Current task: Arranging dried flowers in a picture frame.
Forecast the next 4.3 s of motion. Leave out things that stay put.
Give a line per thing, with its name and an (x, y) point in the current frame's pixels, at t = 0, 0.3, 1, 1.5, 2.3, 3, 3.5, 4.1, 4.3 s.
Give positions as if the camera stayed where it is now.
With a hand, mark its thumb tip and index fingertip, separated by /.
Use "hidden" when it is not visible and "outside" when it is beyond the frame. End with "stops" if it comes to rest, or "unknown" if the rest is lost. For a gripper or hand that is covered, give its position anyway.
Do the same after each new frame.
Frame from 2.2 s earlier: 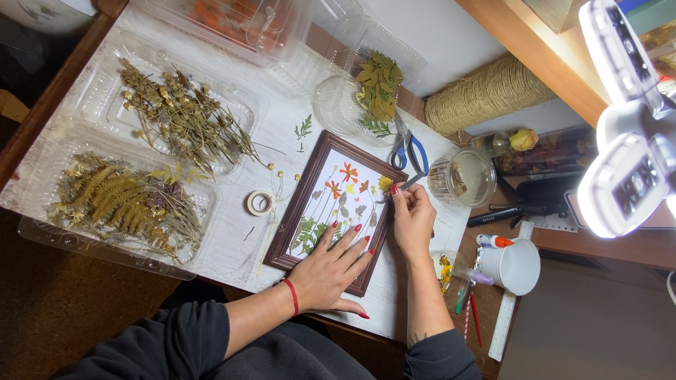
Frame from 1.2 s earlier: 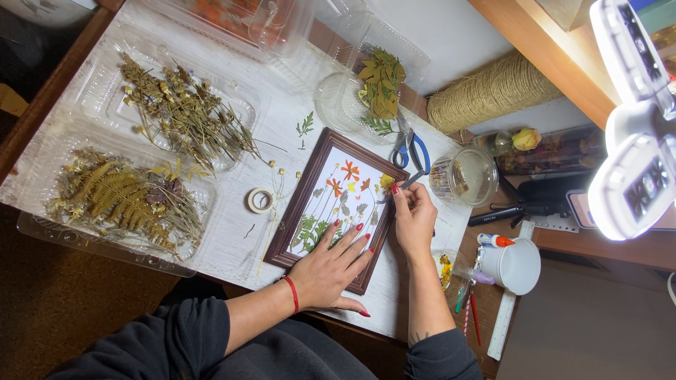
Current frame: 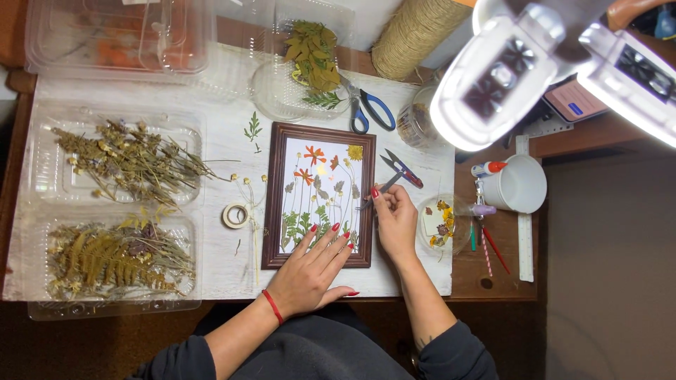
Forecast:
dark metal tweezers: (380, 190) (382, 190) (371, 195) (361, 209) (381, 192) (375, 169) (378, 167) (360, 171) (359, 170)
left hand: (353, 293)/(346, 248) (360, 284)/(352, 228) (361, 288)/(353, 224) (361, 290)/(353, 224) (361, 290)/(353, 224) (360, 290)/(348, 221) stops
right hand: (375, 193)/(375, 190) (375, 193)/(376, 193) (371, 196)/(374, 194) (360, 205)/(361, 201) (375, 190)/(378, 186) (370, 172)/(372, 168) (371, 170)/(373, 167) (360, 177)/(356, 180) (359, 177)/(351, 178)

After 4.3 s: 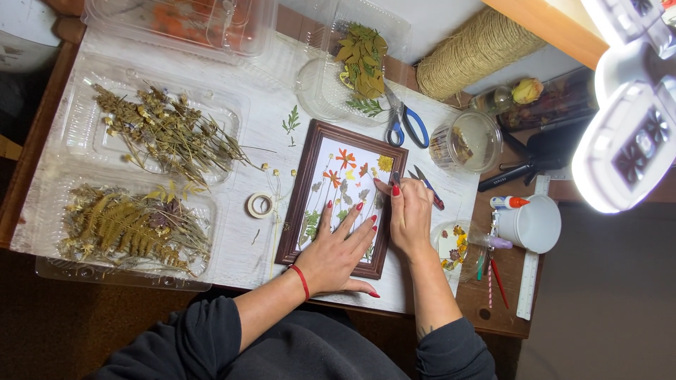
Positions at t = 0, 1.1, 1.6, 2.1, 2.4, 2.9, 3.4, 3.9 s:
dark metal tweezers: (395, 180) (395, 180) (404, 184) (393, 185) (393, 184) (437, 204) (410, 246) (403, 272)
left hand: (375, 295)/(371, 229) (374, 293)/(369, 228) (374, 294)/(371, 227) (375, 293)/(370, 227) (376, 294)/(369, 226) (363, 294)/(359, 233) (355, 298)/(358, 252) (355, 284)/(359, 260)
right hand: (395, 187)/(384, 187) (394, 187)/(385, 184) (402, 188)/(386, 188) (391, 191)/(381, 186) (391, 191)/(382, 186) (433, 208)/(419, 215) (407, 248)/(398, 258) (407, 270)/(394, 269)

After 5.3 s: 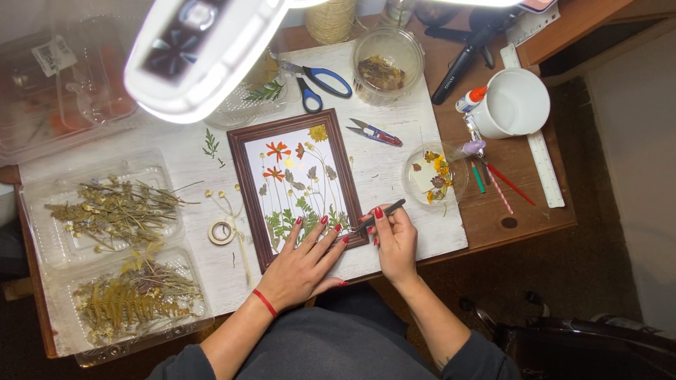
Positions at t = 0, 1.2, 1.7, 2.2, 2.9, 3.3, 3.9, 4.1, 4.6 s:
dark metal tweezers: (379, 215) (341, 251) (413, 237) (401, 230) (402, 233) (402, 235) (406, 229) (401, 223) (396, 152)
left hand: (344, 284)/(341, 240) (138, 340)/(141, 325) unknown
right hand: (378, 213)/(372, 214) (334, 262)/(335, 256) (414, 248)/(413, 241) (401, 236)/(407, 232) (398, 237)/(408, 233) (399, 240)/(408, 235) (403, 233)/(410, 230) (402, 227)/(406, 223) (387, 157)/(385, 151)

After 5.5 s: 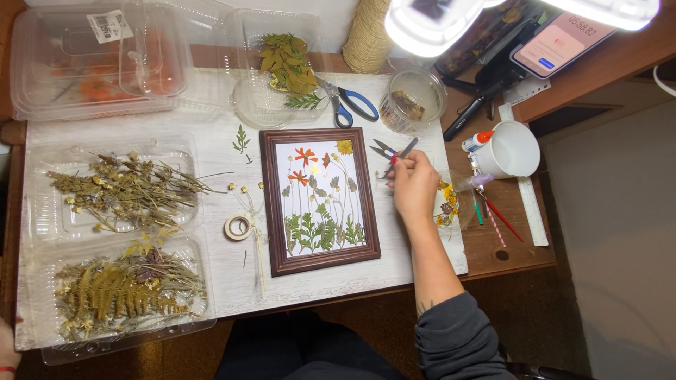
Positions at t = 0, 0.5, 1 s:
dark metal tweezers: (401, 156) (338, 168) (302, 175)
left hand: (11, 296)/(13, 293) outside/(13, 303) outside
right hand: (396, 160)/(396, 155) (331, 177)/(333, 175) (295, 182)/(299, 179)

